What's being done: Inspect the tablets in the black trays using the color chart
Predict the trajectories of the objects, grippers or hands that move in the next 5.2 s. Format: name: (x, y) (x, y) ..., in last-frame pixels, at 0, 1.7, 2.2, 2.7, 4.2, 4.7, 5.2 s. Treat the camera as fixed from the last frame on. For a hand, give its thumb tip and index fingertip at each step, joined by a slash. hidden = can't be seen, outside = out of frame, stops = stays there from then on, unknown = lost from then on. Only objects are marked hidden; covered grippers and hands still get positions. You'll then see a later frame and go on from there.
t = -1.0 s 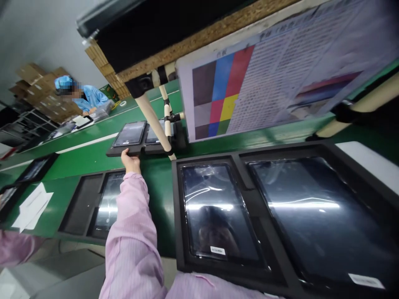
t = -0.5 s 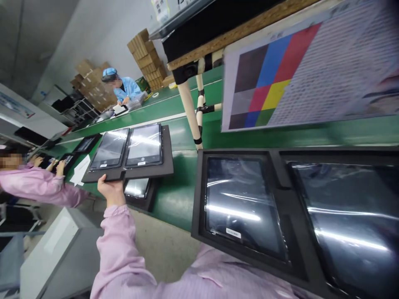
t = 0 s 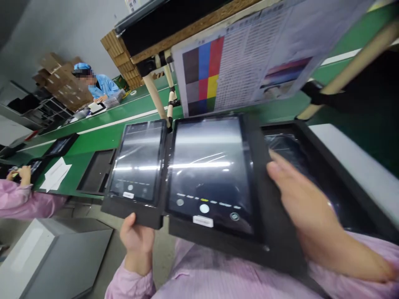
black foam tray: (178, 187) (231, 171) stops
black tablet: (138, 161) (200, 158) stops
black tablet: (211, 174) (274, 162) stops
white foam strip: (362, 174) hidden hidden hidden outside outside (397, 198)
left hand: (133, 211)/(137, 200) (198, 193)/(200, 181) (170, 180)/(172, 174) (207, 186)/(210, 185) (223, 193)/(234, 184) (210, 193)/(215, 184) (185, 186)/(166, 158)

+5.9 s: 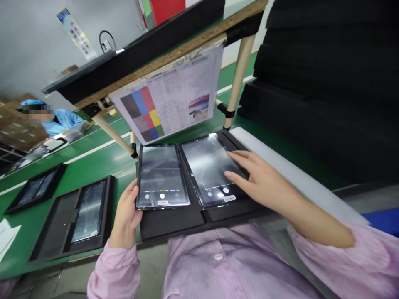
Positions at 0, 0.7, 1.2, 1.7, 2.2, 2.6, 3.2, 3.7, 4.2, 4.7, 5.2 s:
black tablet: (161, 175) (175, 208) (173, 167) (174, 163) (175, 161) (162, 181) (167, 185) (167, 174) (177, 158) (174, 158) (172, 161)
left hand: (141, 187)/(140, 180) (141, 236)/(140, 216) (161, 209)/(136, 188) (179, 206)/(136, 189) (163, 207)/(139, 187) (134, 203)/(129, 194) (140, 202)/(136, 194) (139, 199)/(134, 189) (181, 204)/(139, 180) (185, 199)/(136, 185) (164, 204)/(138, 183)
right hand: (226, 171)/(225, 155) (203, 185)/(196, 164) (209, 165)/(207, 141) (203, 158)/(188, 153) (201, 158)/(186, 154) (200, 105)/(200, 98) (209, 64)/(212, 69) (205, 147)/(192, 128) (209, 152)/(192, 150) (207, 157)/(190, 157) (207, 158)/(188, 152)

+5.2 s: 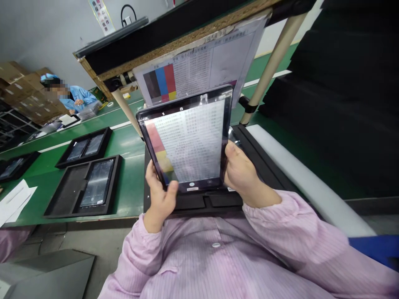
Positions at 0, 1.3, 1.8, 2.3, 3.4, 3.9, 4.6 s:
black tablet: (188, 142) (167, 169) stops
black tablet: (234, 140) (234, 140) (234, 140) (230, 143) (193, 131) (198, 147) (242, 164)
left hand: (173, 181)/(150, 159) (178, 177)/(175, 157) (230, 186)/(206, 160) (204, 178)/(178, 151) (202, 179)/(152, 157) (157, 165)/(149, 153) (218, 174)/(205, 156)

